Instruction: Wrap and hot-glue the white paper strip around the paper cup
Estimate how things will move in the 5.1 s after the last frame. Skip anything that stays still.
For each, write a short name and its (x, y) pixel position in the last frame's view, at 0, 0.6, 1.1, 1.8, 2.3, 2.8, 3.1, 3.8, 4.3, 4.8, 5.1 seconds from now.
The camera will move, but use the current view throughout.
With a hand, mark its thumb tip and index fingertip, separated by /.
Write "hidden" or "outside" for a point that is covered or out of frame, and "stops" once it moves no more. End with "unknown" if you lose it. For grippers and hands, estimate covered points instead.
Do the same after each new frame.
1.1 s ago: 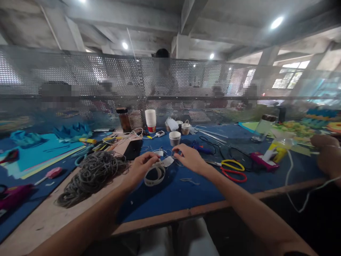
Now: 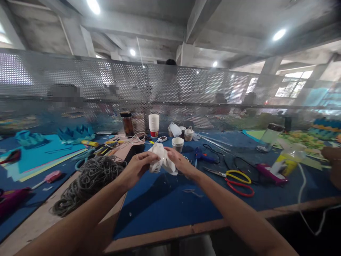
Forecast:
white paper strip: (161, 159) (163, 167) (166, 157) (167, 147) (167, 143) stops
thin grey string: (168, 176) (182, 160) (166, 179) (171, 165) (171, 166) (167, 173) (167, 173) (167, 174) (169, 169) stops
left hand: (157, 156)/(159, 159) (158, 162)/(158, 166) (155, 161)/(154, 163) (152, 156)/(154, 159) (149, 154)/(150, 157) (155, 159)/(155, 162) (158, 162)/(158, 165) (158, 162)/(159, 163) (149, 156)/(151, 156) (144, 153)/(145, 153) (154, 159)/(155, 161)
right hand: (166, 153)/(161, 150) (160, 171)/(158, 153) (165, 149)/(163, 152) unknown

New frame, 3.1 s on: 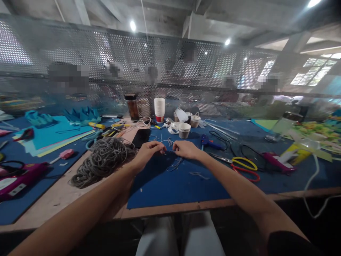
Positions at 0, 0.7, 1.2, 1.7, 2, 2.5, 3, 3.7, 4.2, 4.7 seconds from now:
thin grey string: (173, 156) (174, 157) (176, 153) (178, 152) (178, 153) (176, 155) (176, 154) (182, 153) (177, 151) (175, 153)
left hand: (165, 145)/(165, 148) (165, 145)/(167, 146) (156, 139)/(158, 140) (151, 136)/(152, 136) (162, 142)/(163, 144) (164, 145)/(164, 149) (162, 143)/(162, 146) (163, 143)/(162, 148) (162, 142)/(162, 144) (172, 154)/(170, 158)
right hand: (177, 152)/(174, 150) (169, 145)/(170, 141) (176, 135)/(175, 134) (211, 108)/(204, 113) (175, 143)/(171, 138) (179, 137)/(175, 143) (190, 128)/(186, 128) (194, 126)/(193, 121) (186, 131)/(182, 132) (178, 141)/(173, 141)

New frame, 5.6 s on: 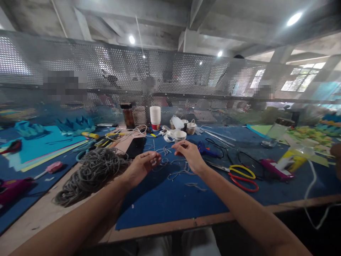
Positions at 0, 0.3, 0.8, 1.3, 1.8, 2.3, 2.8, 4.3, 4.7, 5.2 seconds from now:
thin grey string: (172, 162) (168, 163) (164, 163) (165, 162) stops
left hand: (157, 155)/(158, 155) (155, 152)/(156, 152) (152, 149)/(152, 148) (151, 148)/(149, 143) (165, 163)/(168, 159) (163, 160)/(166, 160) (165, 156)/(167, 155) stops
right hand: (174, 145)/(174, 148) (174, 145)/(175, 149) (166, 154)/(164, 159) (169, 153)/(170, 157) (166, 157)/(168, 164) (165, 157)/(167, 160) (171, 150)/(169, 150) (167, 156)/(168, 157) stops

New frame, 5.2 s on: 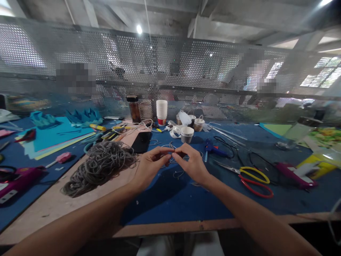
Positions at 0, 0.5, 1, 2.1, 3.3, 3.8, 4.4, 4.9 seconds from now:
left hand: (171, 156)/(173, 151) (170, 155)/(171, 153) (171, 155)/(172, 152) (172, 156)/(173, 156) (171, 155)/(171, 156) (171, 156)/(171, 156) (172, 158)/(172, 158) (169, 155)/(170, 155)

